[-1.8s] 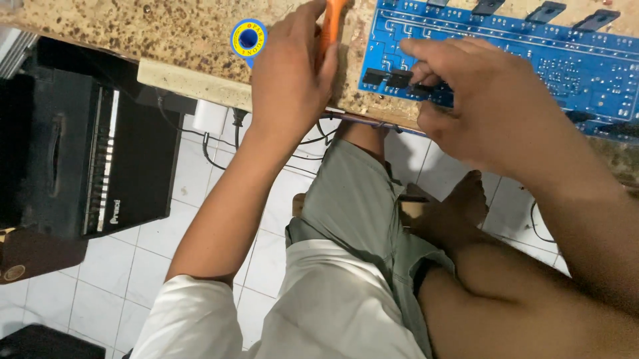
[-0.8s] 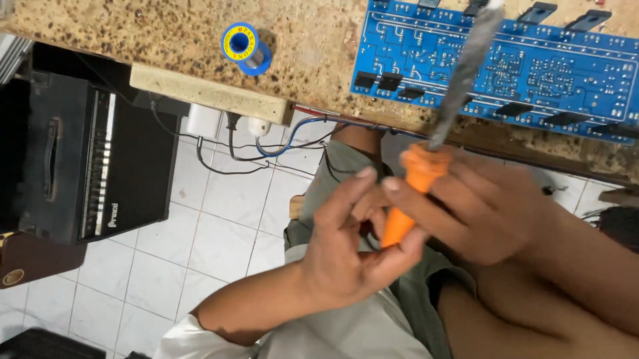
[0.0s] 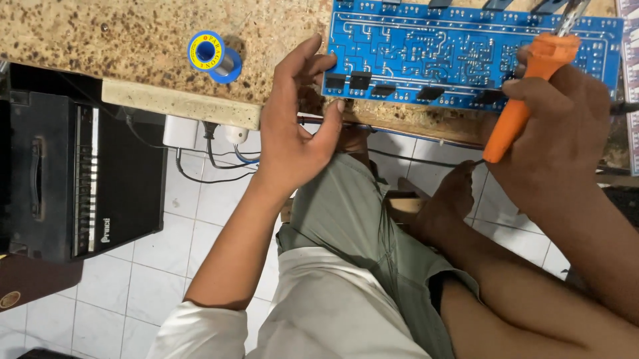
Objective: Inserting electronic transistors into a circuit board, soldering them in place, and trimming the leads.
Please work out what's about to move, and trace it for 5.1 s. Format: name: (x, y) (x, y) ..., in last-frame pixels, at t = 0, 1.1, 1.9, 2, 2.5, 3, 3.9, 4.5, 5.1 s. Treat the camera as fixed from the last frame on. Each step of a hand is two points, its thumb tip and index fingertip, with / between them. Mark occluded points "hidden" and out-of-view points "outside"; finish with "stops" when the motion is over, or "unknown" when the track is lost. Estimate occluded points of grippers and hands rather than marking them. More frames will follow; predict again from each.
orange-handled soldering iron: (552, 52) (450, 203) (445, 195) (445, 194) (448, 195) (445, 193) (447, 191) stops
blue circuit board: (471, 58) (458, 61) (454, 63) (454, 62) (454, 63) stops
left hand: (337, 109)/(312, 42) (362, 94)/(366, 76) (361, 95)/(368, 79) (360, 96)/(367, 81) (361, 98)/(367, 81) (362, 97)/(366, 82) (356, 96)/(358, 86) (355, 91)/(350, 84) (354, 92)/(347, 88)
right hand: (514, 103)/(515, 89) (454, 244)/(455, 229) (448, 230)/(453, 219) (447, 231)/(453, 218) (452, 226)/(456, 218) (449, 222)/(453, 216) (450, 222)/(455, 213) (455, 216)/(458, 211) (452, 217)/(456, 212)

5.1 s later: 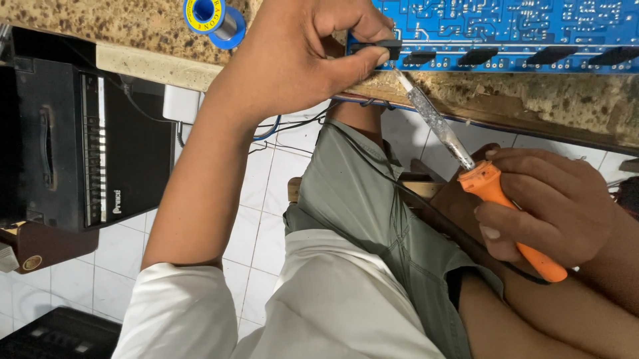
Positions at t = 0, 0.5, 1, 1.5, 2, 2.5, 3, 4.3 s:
orange-handled soldering iron: (478, 177) (479, 179) (479, 176) (491, 168) (484, 174) (495, 171) (481, 178) (479, 180)
left hand: (376, 59)/(368, 52) (377, 63)/(377, 49) (378, 63)/(377, 51) (379, 61)/(382, 48) (377, 61)/(381, 45) (378, 62)/(385, 43) (379, 61)/(381, 50) (374, 67)/(374, 56)
right hand: (481, 211)/(487, 206) (483, 212)/(488, 207) (486, 210)/(486, 209) (506, 209)/(501, 204) (495, 207)/(493, 207) (506, 211)/(503, 206) (490, 210)/(486, 211) (486, 217)/(484, 213)

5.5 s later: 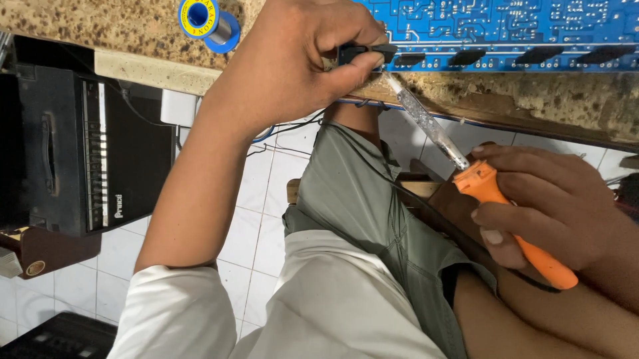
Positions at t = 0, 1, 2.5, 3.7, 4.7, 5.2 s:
orange-handled soldering iron: (474, 177) (465, 172) (478, 177) (491, 188) (474, 176) (475, 176)
left hand: (372, 62)/(372, 51) (372, 64)/(371, 54) (371, 71)/(370, 51) (353, 74)/(378, 42) (378, 63)/(390, 46) (380, 69)/(389, 47)
right hand: (485, 213)/(481, 211) (475, 204)/(475, 202) (485, 207)/(484, 210) (500, 223)/(501, 227) (486, 207)/(485, 209) (489, 207)/(486, 213)

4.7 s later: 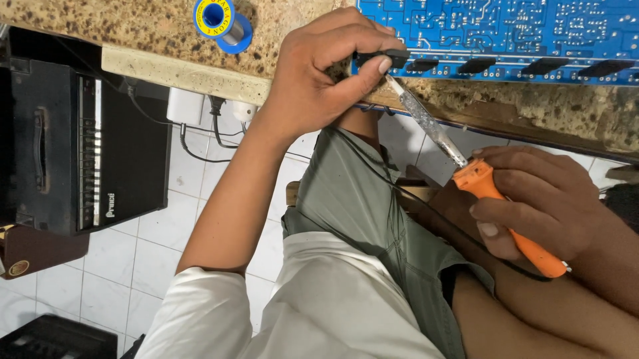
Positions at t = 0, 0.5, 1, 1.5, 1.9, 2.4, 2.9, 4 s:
left hand: (386, 65)/(399, 49) (388, 71)/(398, 50) (390, 71)/(399, 52) (390, 72)/(402, 49) (386, 74)/(396, 52) (384, 70)/(394, 47) (384, 69)/(385, 56) (382, 69)/(368, 58)

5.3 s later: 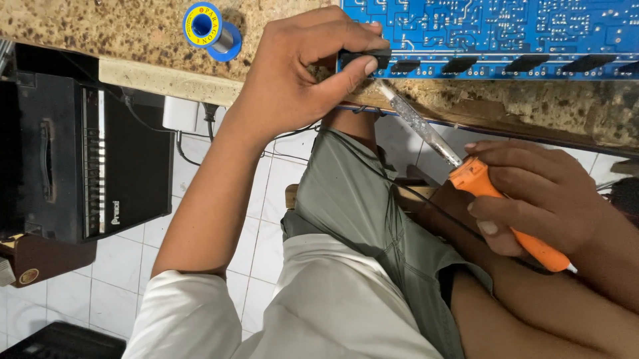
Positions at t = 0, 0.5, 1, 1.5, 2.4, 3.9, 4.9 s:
orange-handled soldering iron: (467, 175) (465, 172) (468, 172) (469, 171) (474, 171) (475, 170) (442, 187)
left hand: (372, 67)/(379, 48) (370, 65)/(374, 53) (367, 68)/(369, 56) (371, 67)/(373, 56) (374, 69)/(376, 58) stops
right hand: (482, 203)/(478, 206) (473, 206)/(476, 200) (476, 203)/(478, 201) (479, 202)/(480, 200) (482, 196)/(481, 200) (485, 190)/(485, 200) (439, 224)/(449, 209)

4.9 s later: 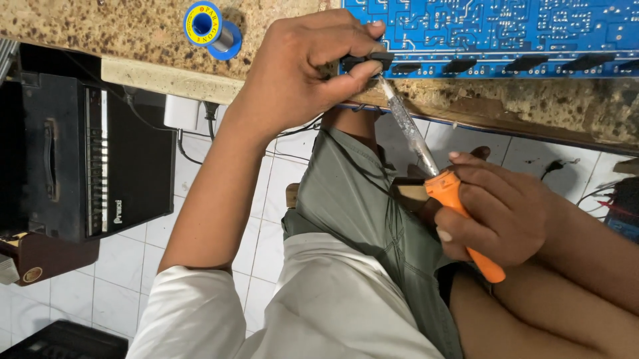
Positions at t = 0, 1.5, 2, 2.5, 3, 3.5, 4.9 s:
orange-handled soldering iron: (442, 185) (443, 187) (445, 181) (447, 177) (450, 174) (452, 176) (458, 176)
right hand: (439, 222)/(449, 207) (439, 225)/(449, 213) (443, 217)/(451, 210) (451, 204)/(454, 203) (453, 203)/(458, 200) (458, 209)/(460, 202) (463, 209)/(465, 201)

